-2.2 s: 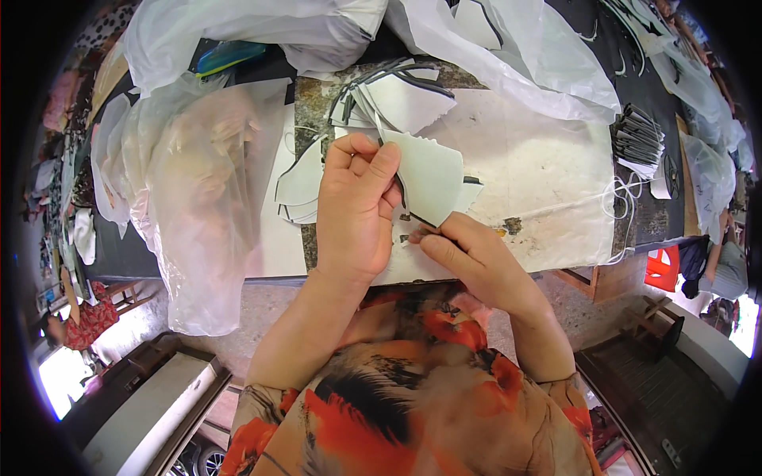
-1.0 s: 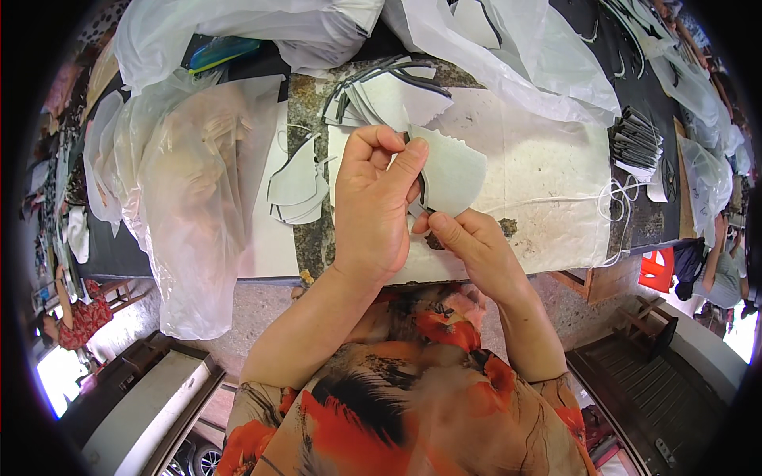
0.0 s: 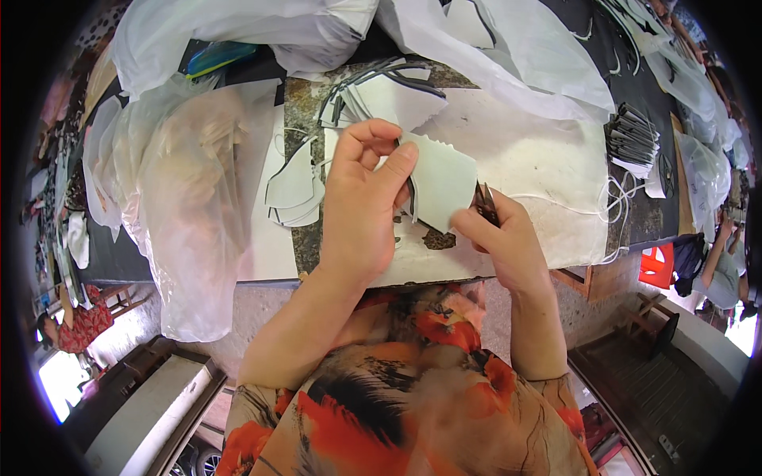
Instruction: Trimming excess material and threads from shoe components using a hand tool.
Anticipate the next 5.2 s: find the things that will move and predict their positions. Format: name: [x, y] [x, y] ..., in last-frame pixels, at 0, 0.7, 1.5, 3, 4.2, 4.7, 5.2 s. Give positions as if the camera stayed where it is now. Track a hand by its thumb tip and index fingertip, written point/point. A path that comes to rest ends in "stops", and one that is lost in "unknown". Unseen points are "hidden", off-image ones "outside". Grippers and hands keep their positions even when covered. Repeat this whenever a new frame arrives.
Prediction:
dark metal thread snips: [486, 206] [478, 214] [459, 242] [472, 198] [427, 259] [460, 225] [457, 229]
pale shoe panel with black edging: [439, 181] [419, 255] [424, 261] [303, 214] [292, 182] stops
left hand: [408, 147]/[394, 129] [409, 250]/[412, 235] [425, 261]/[426, 243] [294, 224]/[307, 207] [416, 219]/[426, 215] [406, 209]/[417, 211] [421, 219]/[419, 219]
right hand: [448, 220]/[444, 212] [488, 204]/[471, 203] [449, 256]/[457, 239] [475, 199]/[462, 210] [416, 276]/[414, 247] [438, 229]/[439, 213] [431, 233]/[435, 218]

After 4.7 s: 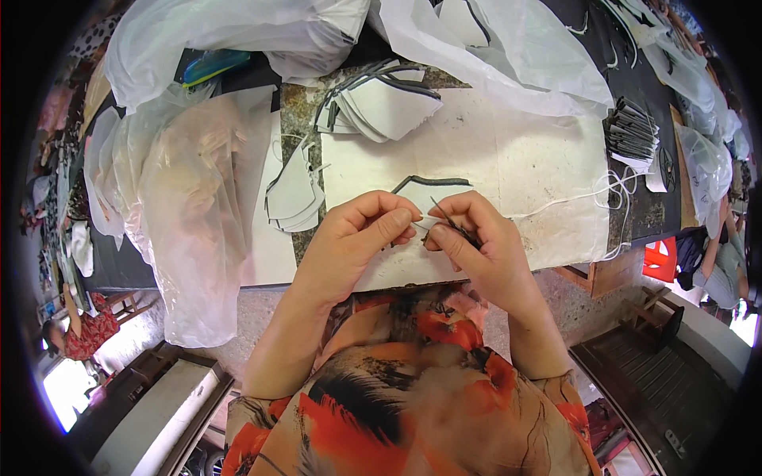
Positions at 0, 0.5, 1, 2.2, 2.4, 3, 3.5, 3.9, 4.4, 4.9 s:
dark metal thread snips: [457, 226] [455, 230] [458, 217] [470, 257] [436, 298] [459, 198] [455, 196] [453, 197] [466, 190] [467, 193]
pale shoe panel with black edging: [429, 196] [429, 196] [429, 196] [429, 196] [429, 196] [426, 217] [428, 214] [431, 213] [439, 212] [448, 211]
left hand: [403, 212]/[415, 213] [418, 221]/[416, 222] [409, 217]/[410, 219] [407, 258]/[415, 221] [404, 277]/[409, 237] [433, 271]/[432, 230] [431, 268]/[431, 229] [434, 262]/[432, 227] [429, 257]/[429, 226] [434, 251]/[435, 206]
right hand: [436, 231]/[437, 214] [429, 234]/[433, 219] [439, 224]/[439, 219] [426, 265]/[429, 263] [406, 292]/[409, 291] [440, 208]/[443, 209] [443, 200]/[452, 204] [442, 202]/[447, 201] [454, 196]/[459, 196] [457, 198]/[462, 199]

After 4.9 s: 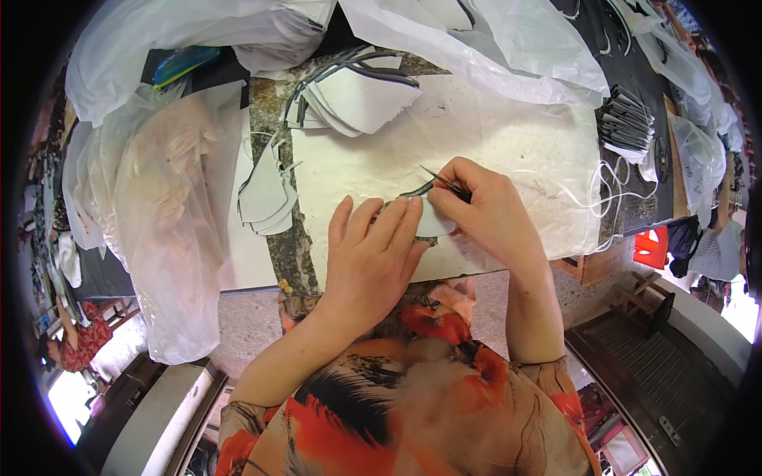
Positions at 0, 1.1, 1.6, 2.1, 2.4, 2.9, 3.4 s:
dark metal thread snips: [450, 186] [476, 184] [482, 176] [486, 168] [489, 156] [483, 148] [478, 144]
pale shoe panel with black edging: [427, 213] [433, 209] [434, 206] [439, 206] stops
right hand: [440, 192]/[445, 192] [469, 192]/[464, 175] [482, 183]/[469, 163] [469, 186]/[476, 167] [473, 176]/[481, 167] [470, 166]/[477, 159] [467, 163]/[473, 156]

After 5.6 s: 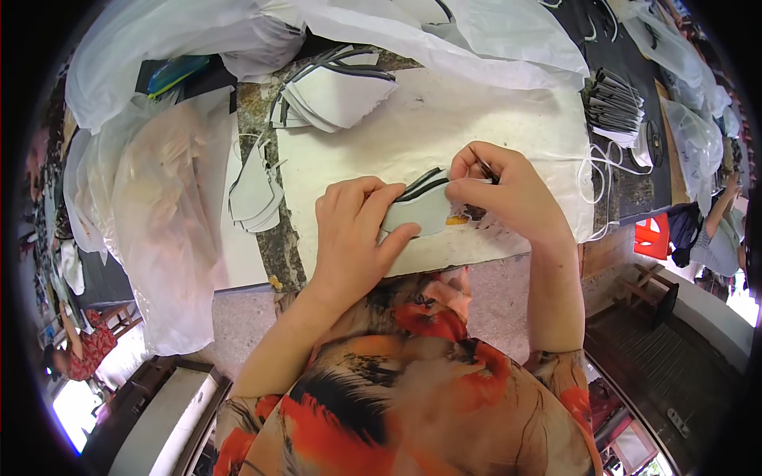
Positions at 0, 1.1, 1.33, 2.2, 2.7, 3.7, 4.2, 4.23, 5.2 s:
dark metal thread snips: [486, 168] [454, 187] [463, 196] [423, 200] [420, 181] [433, 192] [423, 196] [427, 193] [418, 192]
pale shoe panel with black edging: [421, 211] [401, 249] [375, 253] [377, 248] [378, 247] [368, 265] [363, 257] [365, 254] [359, 246]
left hand: [408, 227]/[395, 187] [413, 228]/[414, 217] [391, 231]/[393, 222] [394, 224]/[404, 197] [393, 219]/[403, 193] [383, 250]/[385, 215] [364, 237]/[365, 189] [360, 231]/[362, 186] [329, 240]/[333, 186]
right hand: [453, 191]/[457, 185] [418, 210]/[422, 203] [434, 217]/[427, 207] [428, 183]/[413, 207] [428, 173]/[419, 210] [399, 210]/[409, 214] [386, 218]/[391, 222] [388, 215]/[393, 220] [387, 204]/[387, 208]

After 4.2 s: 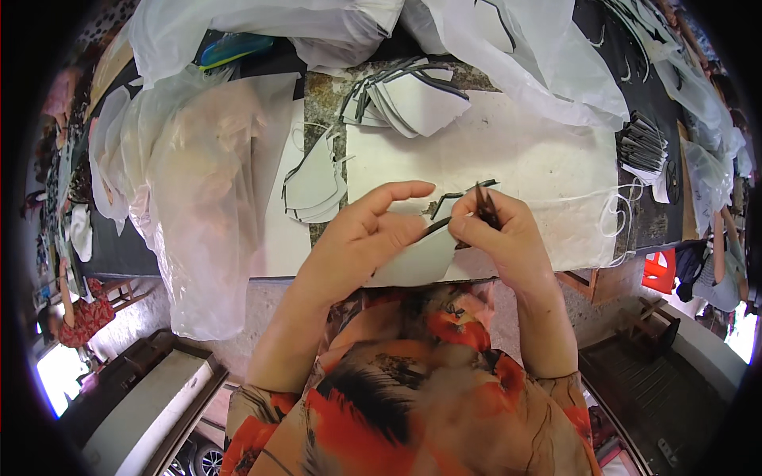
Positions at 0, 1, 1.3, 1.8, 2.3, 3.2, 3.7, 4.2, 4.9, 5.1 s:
dark metal thread snips: [486, 207] [478, 206] [477, 210] [456, 254] [465, 205] [453, 237] [558, 181] [525, 191] [518, 195] [513, 203]
pale shoe panel with black edging: [419, 257] [414, 249] [318, 178] stops
small stack of black-edged shoe panels: [426, 102] [426, 102] [426, 102] [426, 102] [426, 102] [429, 111] [427, 127] [456, 208] [455, 212] [451, 215]
left hand: [426, 234]/[425, 193] [393, 239]/[398, 189] [305, 184]/[313, 162] [424, 216]/[428, 211] [397, 206]/[400, 207] [406, 126]/[404, 76] [414, 159]/[414, 114] [434, 223]/[431, 181] [436, 227]/[433, 189] [430, 234]/[424, 195]
right hand: [449, 223]/[450, 228] [449, 213]/[446, 217] [452, 216]/[439, 229] [430, 261]/[425, 264] [435, 221]/[435, 207] [422, 245]/[424, 237] [532, 181]/[527, 182] [505, 191]/[499, 195] [497, 197]/[492, 198] [493, 206]/[489, 208]

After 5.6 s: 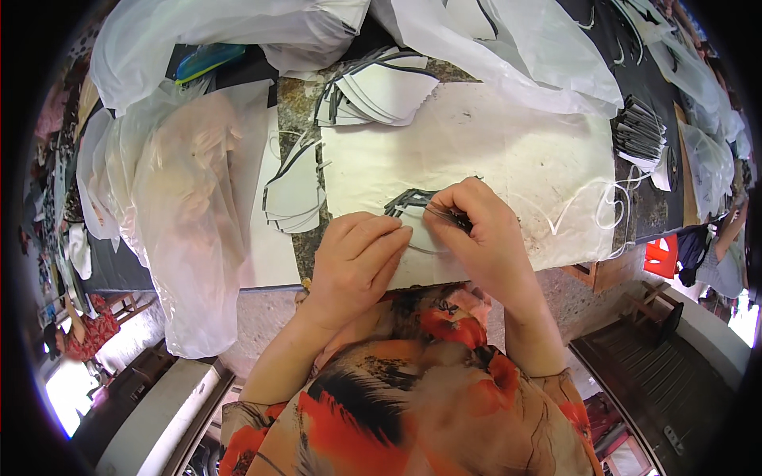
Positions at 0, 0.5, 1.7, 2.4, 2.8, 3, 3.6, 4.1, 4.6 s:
dark metal thread snips: [452, 218] [461, 214] [460, 206] [478, 196] [492, 188] [496, 182] [495, 181] [486, 185] [513, 200]
small stack of black-edged shoe panels: [420, 221] [420, 221] [420, 221] [420, 221] [420, 221] [420, 221] [420, 221] [420, 221] [446, 218]
left hand: [397, 246]/[406, 231] [396, 247]/[407, 230] [400, 241]/[417, 212] [400, 246]/[423, 212] [402, 243]/[435, 211] [405, 243]/[441, 208] [417, 237]/[458, 200] [418, 235]/[458, 198] [402, 238]/[419, 199]
right hand: [435, 221]/[439, 213] [444, 216]/[448, 204] [451, 208]/[459, 203] [469, 201]/[475, 197] [481, 196]/[488, 197] [485, 190]/[491, 193] [486, 186]/[492, 189] [481, 191]/[488, 190] [477, 213]/[480, 192]

